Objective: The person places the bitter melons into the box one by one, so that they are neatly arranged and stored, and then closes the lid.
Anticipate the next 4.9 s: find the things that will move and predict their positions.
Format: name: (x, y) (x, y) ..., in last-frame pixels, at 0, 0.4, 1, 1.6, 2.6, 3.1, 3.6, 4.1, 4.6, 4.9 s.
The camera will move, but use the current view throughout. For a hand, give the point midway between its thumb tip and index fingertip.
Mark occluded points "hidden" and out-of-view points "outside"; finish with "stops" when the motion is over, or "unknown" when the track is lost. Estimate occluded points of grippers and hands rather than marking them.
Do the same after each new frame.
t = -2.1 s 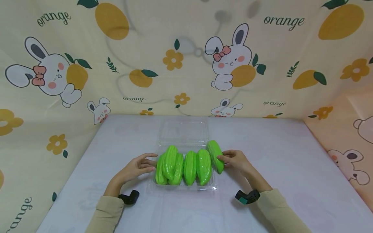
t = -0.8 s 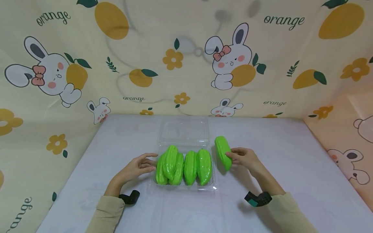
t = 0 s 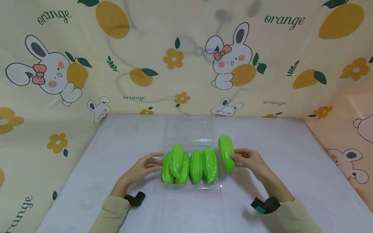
green bitter melon: (226, 153) (224, 155) (216, 156) (208, 158) (199, 161) (195, 160) (194, 160) (193, 159) (192, 160) (202, 161)
right hand: (235, 153) (233, 155) (225, 156) (217, 159) (207, 161) (204, 161) (202, 160) (200, 161) (203, 161) (208, 159)

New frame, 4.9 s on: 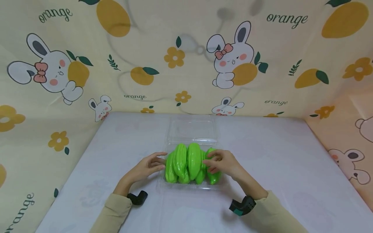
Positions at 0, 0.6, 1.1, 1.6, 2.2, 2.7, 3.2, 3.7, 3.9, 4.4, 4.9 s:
clear plastic clamshell box with hinged lid: (193, 161) (193, 161) (193, 161) (193, 161) (193, 161) (198, 162) (202, 163) (202, 163) (202, 162) stops
left hand: (169, 160) (164, 152) (164, 141) (167, 137) (173, 137) (176, 138) (180, 138) stops
right hand: (209, 159) (225, 149) (226, 142) (224, 138) (222, 139) (226, 138) (229, 139) stops

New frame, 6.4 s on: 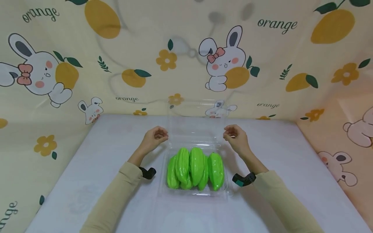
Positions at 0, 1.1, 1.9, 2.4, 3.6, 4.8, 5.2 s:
left hand: (171, 136) (169, 124) (169, 130) (169, 133) (170, 140) (169, 142) (169, 148)
right hand: (228, 132) (228, 136) (233, 131) (234, 132) (237, 140) (244, 147) (245, 154)

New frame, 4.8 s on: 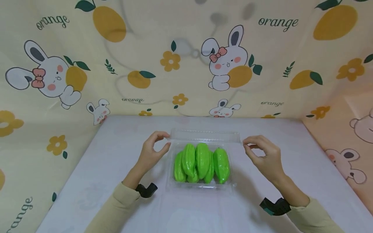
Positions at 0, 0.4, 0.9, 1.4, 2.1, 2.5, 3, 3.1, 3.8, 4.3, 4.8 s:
left hand: (173, 141) (173, 147) (174, 153) (174, 158) (176, 164) (176, 166) (176, 165) (176, 164) (178, 175) stops
right hand: (247, 144) (248, 151) (248, 155) (246, 162) (242, 167) (241, 170) (240, 171) (239, 174) (235, 179) stops

